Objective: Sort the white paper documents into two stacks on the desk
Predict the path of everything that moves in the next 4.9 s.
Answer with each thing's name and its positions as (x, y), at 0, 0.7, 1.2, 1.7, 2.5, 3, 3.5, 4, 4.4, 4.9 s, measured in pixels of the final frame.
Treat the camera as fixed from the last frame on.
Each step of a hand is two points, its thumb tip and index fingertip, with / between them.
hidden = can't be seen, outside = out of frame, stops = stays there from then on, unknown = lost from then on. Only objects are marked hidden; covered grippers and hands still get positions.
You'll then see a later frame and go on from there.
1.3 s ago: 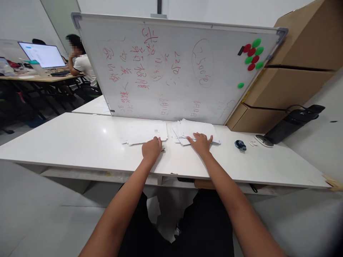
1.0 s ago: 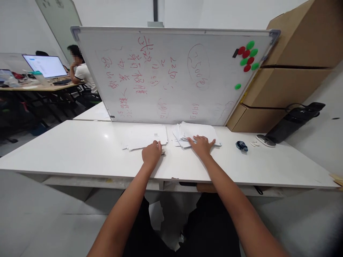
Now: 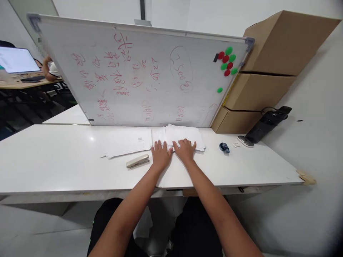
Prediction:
set of plain white sheets: (185, 137) (186, 137) (187, 137) (188, 136) (187, 137) (185, 138) (184, 139) (181, 137) (178, 173) (178, 162)
left hand: (172, 147)/(166, 141) (173, 149)/(168, 142) (173, 148)/(169, 143) (175, 147)/(174, 140) (174, 147)/(171, 140) (174, 146)/(171, 139) (174, 146)/(171, 141) (162, 141)/(170, 137) (160, 178)/(163, 176) (164, 170)/(165, 165)
right hand: (175, 142)/(178, 143) (176, 143)/(177, 141) (172, 145)/(176, 140) (176, 145)/(177, 140) (179, 142)/(179, 139) (179, 141)/(179, 144) (181, 140)/(180, 143) (186, 148)/(183, 141) (170, 206)/(169, 189) (194, 165)/(193, 158)

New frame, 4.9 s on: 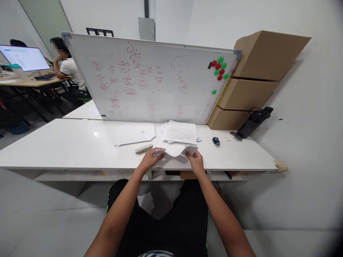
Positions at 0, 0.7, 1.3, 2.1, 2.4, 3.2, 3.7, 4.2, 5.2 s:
set of plain white sheets: (176, 149) (172, 155) (173, 154) (161, 154) (161, 154) (182, 154) (145, 125) (136, 130) (136, 130)
left hand: (165, 153)/(166, 150) (162, 157)/(162, 162) (145, 141)/(144, 137) (149, 143)/(148, 136) (146, 141)/(144, 134) (145, 141)/(143, 133) (146, 143)/(146, 143) (146, 143)/(146, 145) (164, 143)/(165, 137)
right hand: (187, 150)/(187, 147) (181, 159)/(179, 157) (184, 158)/(184, 157) (170, 158)/(171, 158) (171, 158)/(172, 158) (190, 161)/(193, 161) (148, 128)/(150, 128) (167, 137)/(167, 135) (192, 144)/(195, 137)

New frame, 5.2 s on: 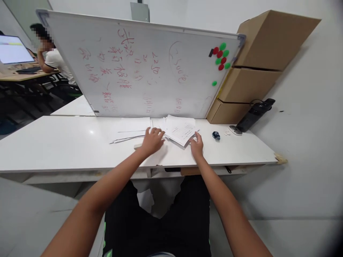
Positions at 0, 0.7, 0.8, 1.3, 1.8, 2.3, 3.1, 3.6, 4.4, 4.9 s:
set of white sheets with handwriting: (181, 131) (181, 130) (182, 129) (175, 134) (165, 141) (168, 147) (162, 153) (166, 153) (164, 151) (160, 154)
left hand: (163, 140)/(165, 133) (177, 142)/(180, 137) (176, 141)/(180, 137) (160, 134)/(161, 133) (142, 137)/(142, 139) (143, 138)/(144, 139) (151, 149)/(151, 147) (151, 153)/(154, 149) (147, 140)/(146, 137) (147, 141)/(148, 138)
right hand: (193, 139)/(195, 132) (188, 143)/(186, 135) (186, 144)/(183, 136) (187, 137)/(202, 128) (183, 142)/(183, 137) (183, 146)/(183, 141) (172, 151)/(172, 148) (176, 153)/(176, 152) (173, 147)/(174, 147) (171, 149)/(171, 148)

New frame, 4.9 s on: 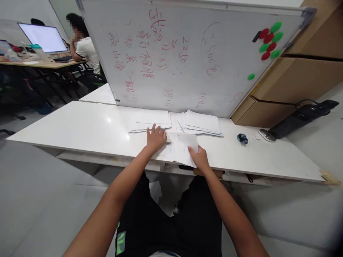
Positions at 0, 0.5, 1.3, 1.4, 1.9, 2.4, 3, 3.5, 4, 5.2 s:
set of white sheets with handwriting: (178, 148) (178, 146) (193, 169) (193, 169) (179, 141) (149, 118) stops
left hand: (165, 132)/(165, 130) (165, 131)/(164, 127) (165, 130)/(164, 129) (164, 130)/(164, 129) (163, 134)/(162, 130) (167, 132)/(164, 138) (166, 131)/(162, 140) stops
right hand: (190, 145)/(189, 144) (190, 145)/(189, 143) (207, 167)/(207, 164) (207, 167)/(207, 164) (196, 142)/(196, 141) (159, 116)/(164, 110) (192, 128)/(198, 124) (196, 126)/(197, 128) stops

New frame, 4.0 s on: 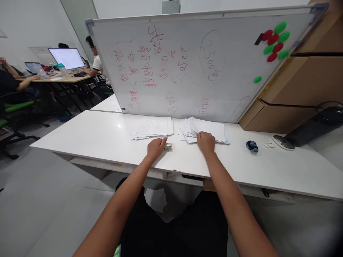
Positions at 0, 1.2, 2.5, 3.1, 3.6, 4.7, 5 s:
set of white sheets with printed tables: (207, 130) (207, 130) (205, 147) (184, 147) (186, 147) (185, 163) (183, 161)
left hand: (166, 138)/(161, 148) (166, 138)/(161, 148) (193, 149)/(190, 143) (183, 152)/(182, 146) (181, 152)/(180, 147) (166, 144)/(168, 137) (168, 145)/(170, 137)
right hand: (199, 135)/(200, 135) (200, 134)/(201, 136) (219, 150)/(218, 139) (194, 151)/(194, 144) (193, 166)/(197, 153) (193, 171)/(192, 167) (190, 169)/(190, 163)

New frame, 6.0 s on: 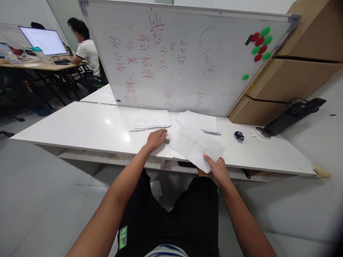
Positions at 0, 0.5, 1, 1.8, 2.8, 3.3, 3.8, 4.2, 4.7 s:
beige stapler: (161, 141) (162, 140) (162, 140) (162, 137) (164, 133) stops
set of white sheets with printed tables: (196, 146) (204, 142) (161, 111) (153, 118) stops
left hand: (165, 133)/(168, 131) (169, 136)/(167, 135) (171, 144)/(165, 139) (171, 141)/(164, 137) (173, 135)/(167, 133) stops
right hand: (204, 155)/(206, 152) (213, 150)/(216, 149) (168, 115)/(171, 111) (193, 128)/(196, 125) (184, 125)/(192, 125) (187, 123)/(191, 124) (189, 124)/(194, 121) (187, 126)/(196, 119) (187, 126)/(193, 122)

